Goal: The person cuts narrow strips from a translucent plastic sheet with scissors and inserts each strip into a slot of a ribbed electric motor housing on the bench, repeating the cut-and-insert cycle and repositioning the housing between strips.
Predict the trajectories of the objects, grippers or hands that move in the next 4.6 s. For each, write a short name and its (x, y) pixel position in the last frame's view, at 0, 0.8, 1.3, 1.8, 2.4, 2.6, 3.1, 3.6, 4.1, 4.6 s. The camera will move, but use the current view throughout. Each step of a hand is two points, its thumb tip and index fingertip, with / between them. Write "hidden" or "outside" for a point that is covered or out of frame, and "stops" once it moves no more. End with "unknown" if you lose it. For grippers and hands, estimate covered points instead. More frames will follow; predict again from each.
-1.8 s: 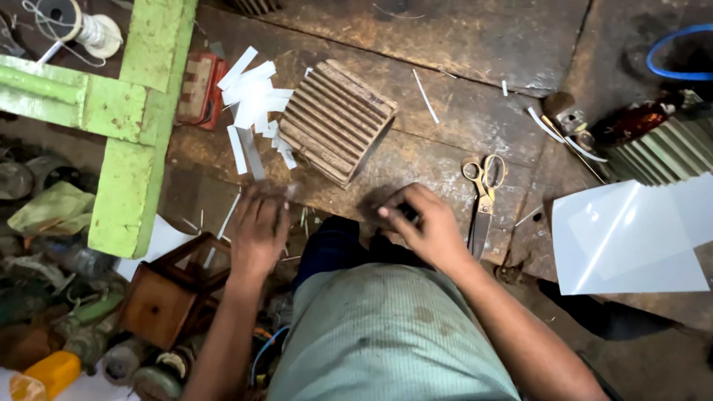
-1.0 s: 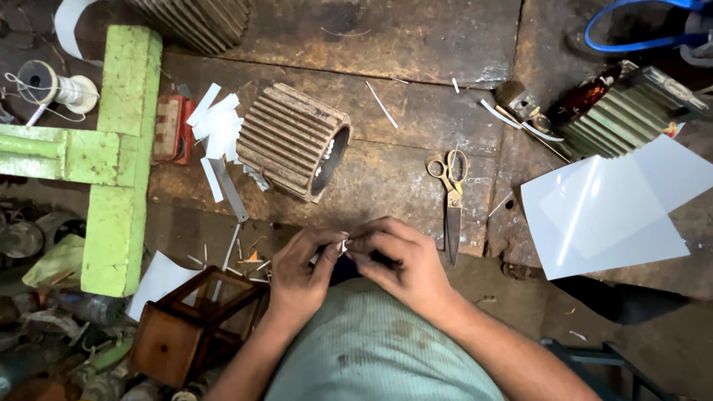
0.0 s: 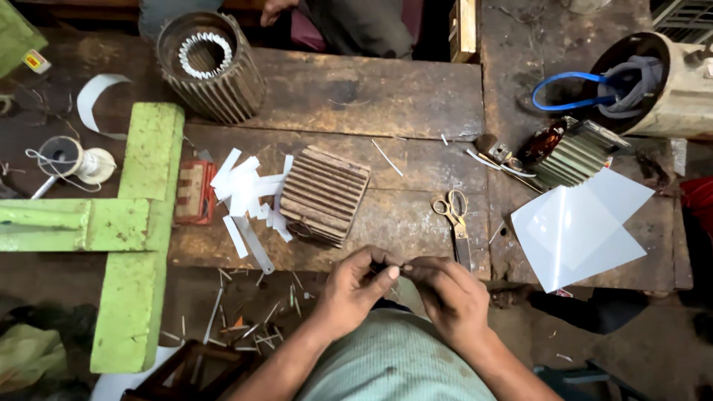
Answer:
brass-handled scissors: (459, 227) (459, 227) (459, 227) (459, 227) (459, 227) (457, 220) (454, 247) (449, 254) (447, 262) (448, 262)
narrow white plastic strip: (399, 274) (396, 275) (393, 272) (397, 284) (400, 228) (400, 214) (405, 222) (405, 222) (419, 244) hidden
left hand: (398, 270)/(398, 266) (380, 288)/(388, 256) (386, 271)/(389, 263) (401, 264)/(401, 253) (427, 235)/(426, 228) (424, 231)/(427, 224) (409, 255)/(420, 231) (409, 257)/(419, 237) (406, 275)/(422, 267) (416, 229)/(417, 220)
right hand: (416, 277)/(413, 270) (418, 274)/(422, 256) (400, 287)/(404, 273) (417, 275)/(418, 268) (434, 240)/(442, 242) (445, 217)/(472, 197) (430, 225)/(433, 216) (432, 234)/(431, 222) (425, 240)/(422, 242) (433, 237)/(436, 238)

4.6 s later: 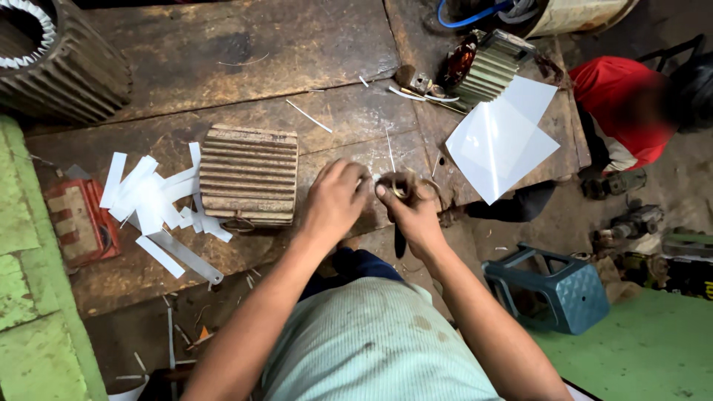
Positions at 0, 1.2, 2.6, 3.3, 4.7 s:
brass-handled scissors: (401, 207) (401, 202) (400, 171) stops
narrow white plastic strip: hidden (345, 191) (329, 236) hidden hidden
left hand: (362, 185)/(360, 176) (361, 223)/(364, 202) (309, 245)/(303, 237) (253, 274)/(247, 264) (170, 216)/(181, 213)
right hand: (381, 188)/(383, 187) (376, 192)/(374, 180) (338, 243)/(328, 217) (287, 222)/(281, 213) (290, 222)/(286, 214)

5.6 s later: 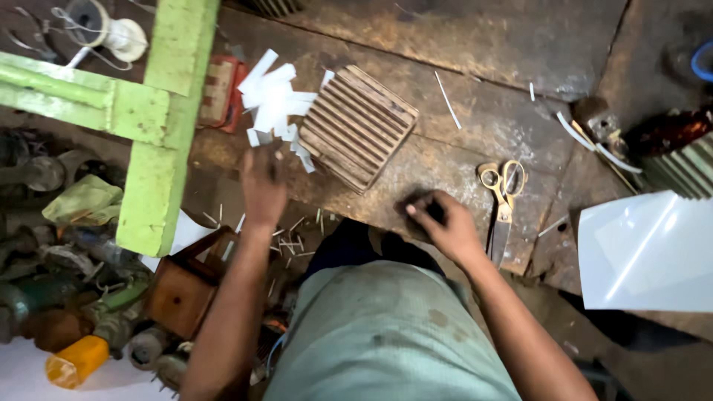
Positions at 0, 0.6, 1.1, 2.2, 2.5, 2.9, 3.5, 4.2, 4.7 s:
narrow white plastic strip: (304, 158) (310, 167) (376, 228) (400, 254) (405, 258) (407, 236) (410, 247) (409, 245) (427, 214)
left hand: (279, 152)/(277, 139) (325, 207)/(316, 186) (366, 234)/(361, 212) (417, 233)/(418, 222) (411, 236)/(406, 224) (400, 246)/(406, 215) (405, 238)/(409, 229) (414, 233)/(416, 225) (463, 205)/(468, 195)
right hand: (410, 210)/(420, 209) (428, 223)/(439, 216) (392, 240)/(399, 223) (424, 242)/(433, 235) (423, 247)/(429, 238) (415, 243)/(424, 238) (413, 262)/(423, 252) (423, 251)/(431, 250) (471, 220)/(493, 212)

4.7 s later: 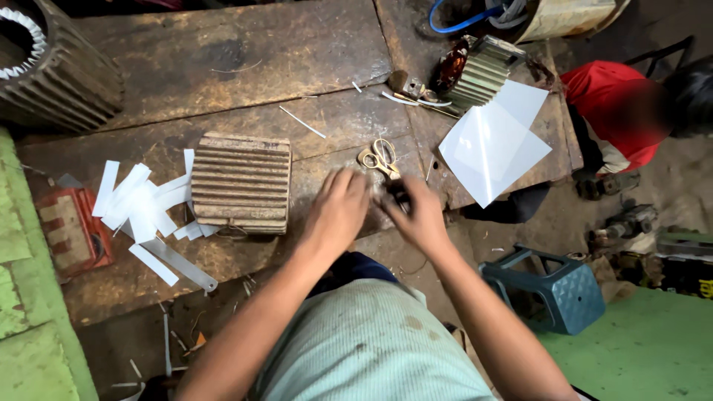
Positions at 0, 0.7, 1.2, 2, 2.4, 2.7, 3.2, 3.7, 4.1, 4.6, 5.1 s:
brass-handled scissors: (392, 174) (391, 187) (398, 193) (394, 210) (387, 222) (380, 219) (393, 219) (397, 218) (384, 197) (383, 211) (387, 176)
narrow white plastic strip: (346, 216) (341, 188) (341, 188) (344, 200) (332, 206) (347, 203) (355, 208) (365, 199) (327, 193) (332, 195) (332, 202)
left hand: (366, 191)/(364, 181) (358, 213)/(363, 186) (361, 210)/(365, 193) (350, 199)/(343, 183) (335, 203)/(323, 183) (351, 205)/(338, 192) (352, 205)/(350, 194) (360, 193)/(354, 189) (359, 200)/(356, 197) (346, 227)/(352, 204) (351, 214)/(357, 200)
right hand: (379, 199)/(389, 184) (367, 182)/(373, 174) (373, 185)/(370, 169) (373, 200)/(370, 193) (364, 216)/(365, 210) (354, 225)/(357, 200) (364, 215)/(360, 206) (371, 205)/(372, 201) (367, 188)/(374, 175) (362, 203)/(364, 191) (379, 173)/(390, 154)

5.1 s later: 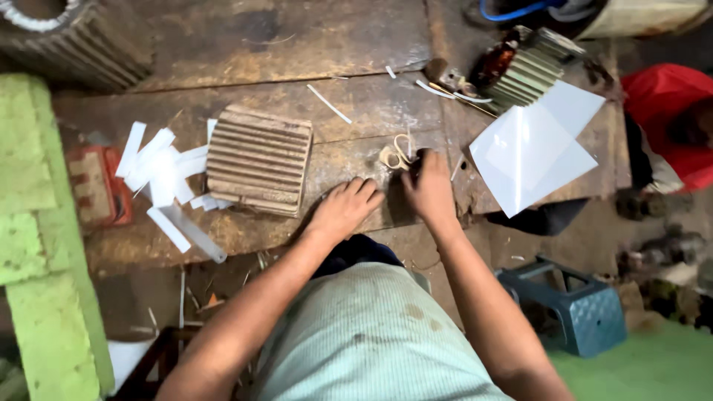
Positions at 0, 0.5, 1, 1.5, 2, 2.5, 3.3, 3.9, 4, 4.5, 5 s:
narrow white plastic strip: (350, 190) (348, 201) (318, 209) (317, 200) (316, 193) (315, 186) hidden hidden hidden hidden hidden
left hand: (368, 204)/(376, 191) (341, 203)/(333, 195) (300, 219)/(296, 215) (263, 243)/(255, 236) (266, 243)/(258, 238) (244, 232)/(237, 228) (198, 174)/(195, 170) (200, 176)/(194, 164) (203, 175)/(198, 163) (205, 223)/(193, 210) (247, 261)/(231, 241)
right hand: (403, 166)/(417, 147) (348, 213)/(347, 188) (327, 216)/(321, 198) (307, 187)/(302, 176) (300, 184)/(300, 175) (311, 194)/(311, 179) (304, 192)/(307, 180) (316, 210)/(298, 182) (323, 204)/(307, 183) (371, 197)/(366, 194) (353, 226)/(348, 220)

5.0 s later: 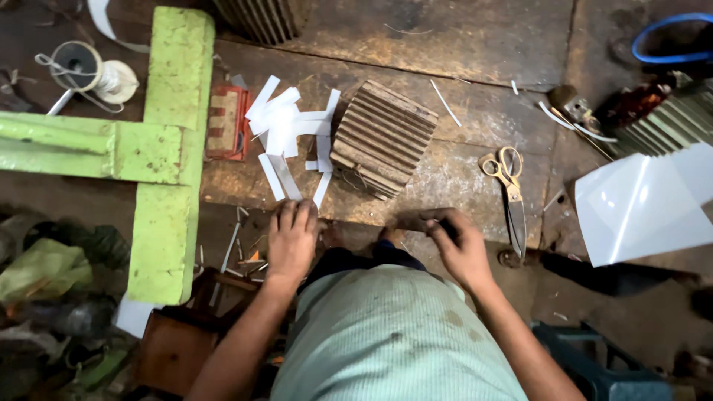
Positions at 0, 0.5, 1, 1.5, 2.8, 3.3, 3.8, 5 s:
brass-handled scissors: (511, 189) (511, 189) (511, 189) (511, 189) (511, 189) (511, 189) (511, 189) (495, 185)
narrow white plastic strip: (322, 189) (369, 230) (404, 232) (410, 242) (446, 218) (473, 224) (472, 224) (440, 175)
left hand: (317, 228)/(309, 205) (338, 268)/(346, 256) (394, 244)/(393, 222) (422, 221)/(422, 213) (458, 222)/(446, 199) (464, 220)/(465, 211) (472, 219)/(466, 210) (446, 209)/(459, 181)
right hand: (430, 225)/(427, 218) (384, 215)/(381, 205) (413, 234)/(417, 224) (435, 247)/(440, 228) (479, 215)/(477, 204) (485, 237)/(489, 225) (481, 228)/(483, 218) (470, 176)/(477, 165)

